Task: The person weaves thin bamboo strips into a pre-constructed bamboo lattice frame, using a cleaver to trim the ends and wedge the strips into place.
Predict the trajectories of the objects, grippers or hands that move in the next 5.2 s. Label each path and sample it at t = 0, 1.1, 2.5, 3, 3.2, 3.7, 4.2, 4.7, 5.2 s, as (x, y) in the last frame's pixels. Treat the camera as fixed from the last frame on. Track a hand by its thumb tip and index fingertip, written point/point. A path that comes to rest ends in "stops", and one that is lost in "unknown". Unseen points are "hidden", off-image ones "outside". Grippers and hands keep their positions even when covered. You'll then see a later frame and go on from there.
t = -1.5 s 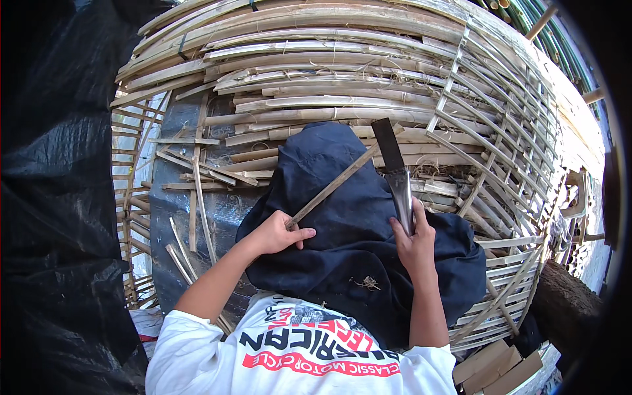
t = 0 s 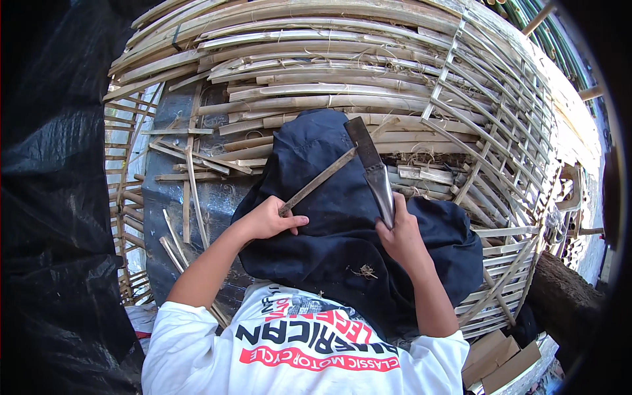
metal-handled cleaver: (374, 170) (389, 164) (380, 175) (367, 176) (363, 178) (361, 184) (373, 176) (371, 177) (391, 176)
left hand: (310, 221)/(293, 232) (307, 223)/(290, 229) (309, 223)/(292, 231) (309, 222)/(291, 230) (306, 221)/(289, 229) (309, 224)/(291, 230) (307, 228)/(289, 229) (307, 229)/(288, 229) (300, 212)/(287, 222)
right hand: (384, 217)/(392, 194) (385, 222)/(394, 204) (383, 227)/(390, 212) (385, 223)/(390, 207) (385, 223)/(390, 207) (379, 230)/(386, 215) (385, 228)/(391, 212) (379, 231)/(384, 216) (393, 232)/(399, 216)

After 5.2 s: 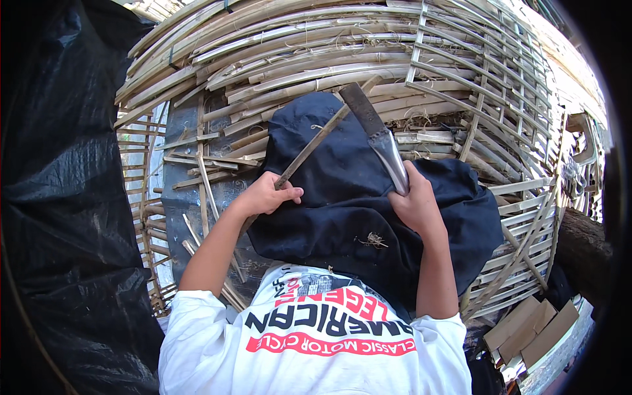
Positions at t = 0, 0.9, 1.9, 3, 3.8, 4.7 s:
thin flat bamboo strip: (301, 158) (324, 163) (346, 110) (333, 115) (336, 120) (337, 114)
metal-handled cleaver: (380, 138) (478, 181) (452, 129) (318, 173) (335, 161) (321, 172)
left hand: (299, 187)/(290, 199) (340, 146)/(365, 113) (302, 196)/(295, 203) stops
right hand: (393, 193)/(397, 177) (420, 183)/(431, 180) (424, 170)/(430, 165) (353, 197)/(349, 171) (363, 184)/(357, 157) (358, 183)/(353, 158)

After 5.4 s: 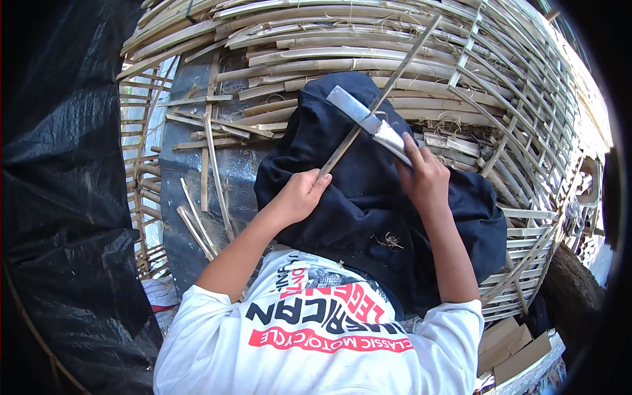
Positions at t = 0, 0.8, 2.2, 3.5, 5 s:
thin flat bamboo strip: (377, 103) (372, 109) (387, 123) (388, 128) (395, 130)
metal-handled cleaver: (377, 127) (425, 90) (472, 102) (466, 125) (464, 149)
left hand: (328, 176)/(316, 188) (341, 174)/(336, 186) (306, 185)/(295, 190) (309, 179)/(289, 175) (313, 174)/(289, 153)
right hand: (400, 164)/(402, 137) (441, 121)/(444, 98) (479, 121)/(461, 143) (456, 150)/(441, 172) (447, 170)/(435, 177)

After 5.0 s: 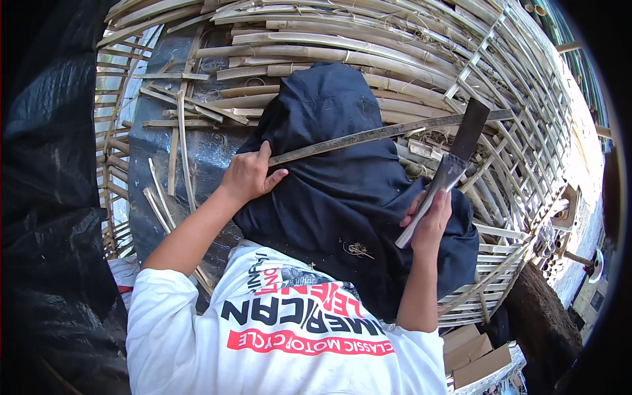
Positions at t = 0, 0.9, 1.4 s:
metal-handled cleaver: (451, 168) (390, 166) (396, 164)
right hand: (430, 187)/(415, 190) (390, 188)/(383, 193) (401, 186)/(389, 192)

